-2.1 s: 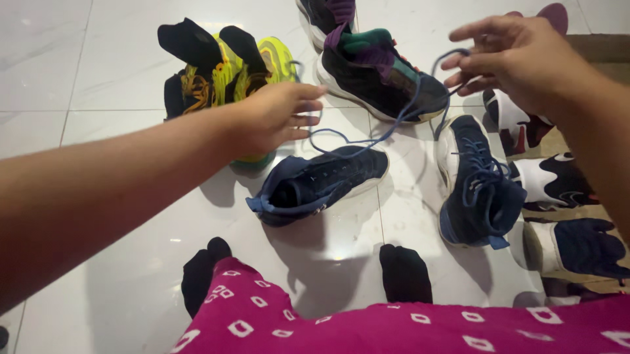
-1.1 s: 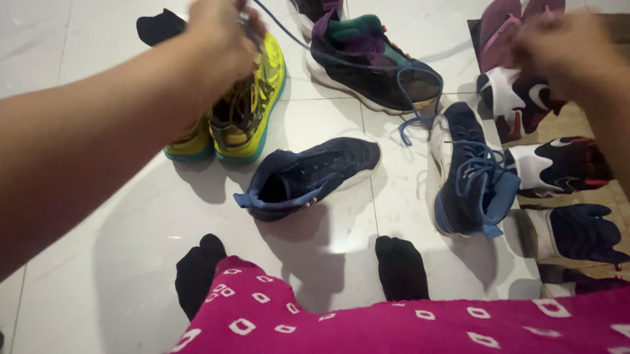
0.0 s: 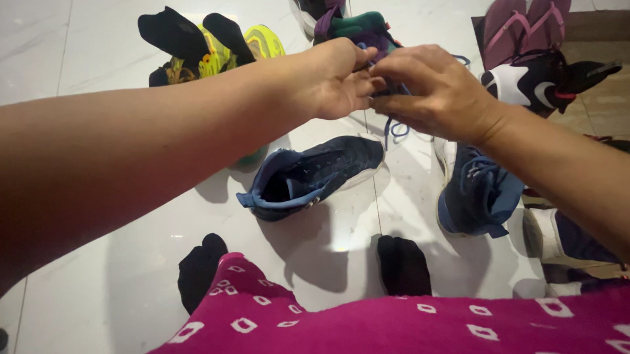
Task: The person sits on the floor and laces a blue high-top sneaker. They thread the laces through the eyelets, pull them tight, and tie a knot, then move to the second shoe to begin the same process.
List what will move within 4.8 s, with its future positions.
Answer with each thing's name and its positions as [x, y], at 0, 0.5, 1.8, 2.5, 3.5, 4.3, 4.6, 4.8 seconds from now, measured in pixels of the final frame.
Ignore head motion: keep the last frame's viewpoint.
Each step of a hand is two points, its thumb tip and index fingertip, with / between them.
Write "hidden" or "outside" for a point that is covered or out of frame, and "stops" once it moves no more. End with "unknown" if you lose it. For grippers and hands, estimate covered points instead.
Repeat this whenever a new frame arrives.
unlaced blue high-top sneaker: [311, 176] [312, 178] [340, 196] [337, 197] [340, 197] [357, 197] stops
loose blue shoelace: [394, 110] [404, 79] [403, 85] [399, 90] [402, 87] stops
left hand: [363, 56]/[378, 54] [315, 149]/[314, 146] [328, 164]/[310, 158] [324, 156]/[316, 151] [325, 155]/[311, 158] [343, 174]/[326, 166] [321, 171]/[312, 158] [327, 161]/[317, 145]
right hand: [384, 110]/[373, 103] [391, 118]/[391, 117] [342, 157]/[342, 157] [334, 160]/[345, 160] [330, 155]/[335, 157] [334, 151]/[341, 151] [340, 155]/[346, 158] [336, 158]/[343, 166]

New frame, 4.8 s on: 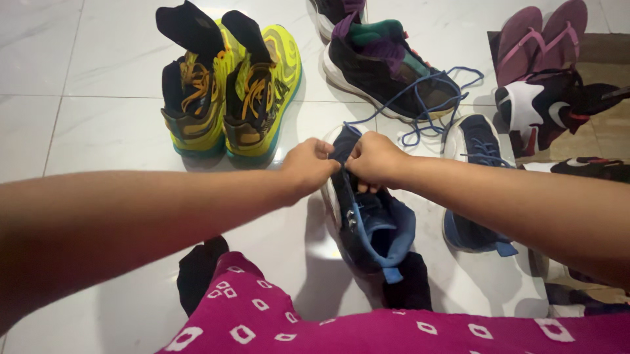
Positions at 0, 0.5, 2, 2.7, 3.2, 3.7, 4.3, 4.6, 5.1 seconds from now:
unlaced blue high-top sneaker: [366, 205] [371, 202] [370, 223] [371, 223] [375, 221] [372, 226] [368, 223] [365, 222] [361, 221]
left hand: [337, 166]/[327, 149] [356, 188]/[330, 146] [351, 192]/[344, 163] [347, 193]/[338, 165] [353, 199]/[337, 167] [353, 200]/[342, 170] [359, 200]/[345, 163] [350, 191]/[347, 168] [355, 189]/[350, 169]
right hand: [346, 164]/[353, 172] [355, 179]/[365, 177] [355, 174]/[355, 178] [349, 181]/[350, 181] [351, 180]/[353, 185] [351, 186]/[348, 186] [357, 180]/[351, 183] [358, 178]/[352, 181] [363, 183]/[354, 182]

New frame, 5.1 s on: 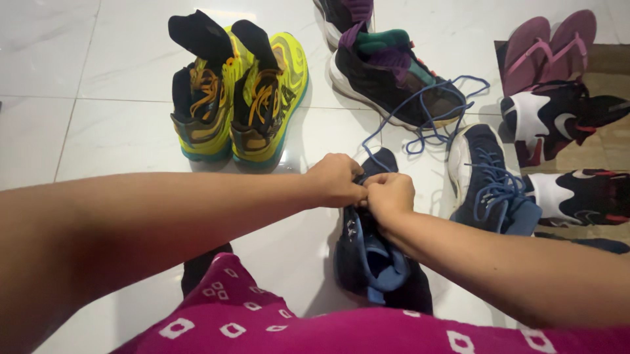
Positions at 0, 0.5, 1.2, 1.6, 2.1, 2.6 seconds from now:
loose blue shoelace: [421, 100] [422, 102] [421, 105] [429, 99] [431, 110] [421, 118]
left hand: [362, 197]/[357, 177] [365, 193]/[356, 171] [360, 176]/[366, 171] [361, 163]/[360, 158] outside/[364, 26] [362, 163]/[350, 147]
right hand: [370, 190]/[361, 190] [362, 190]/[369, 195] [385, 166]/[386, 170] [380, 180]/[384, 170] [384, 164]/[386, 168] [400, 128]/[388, 140]

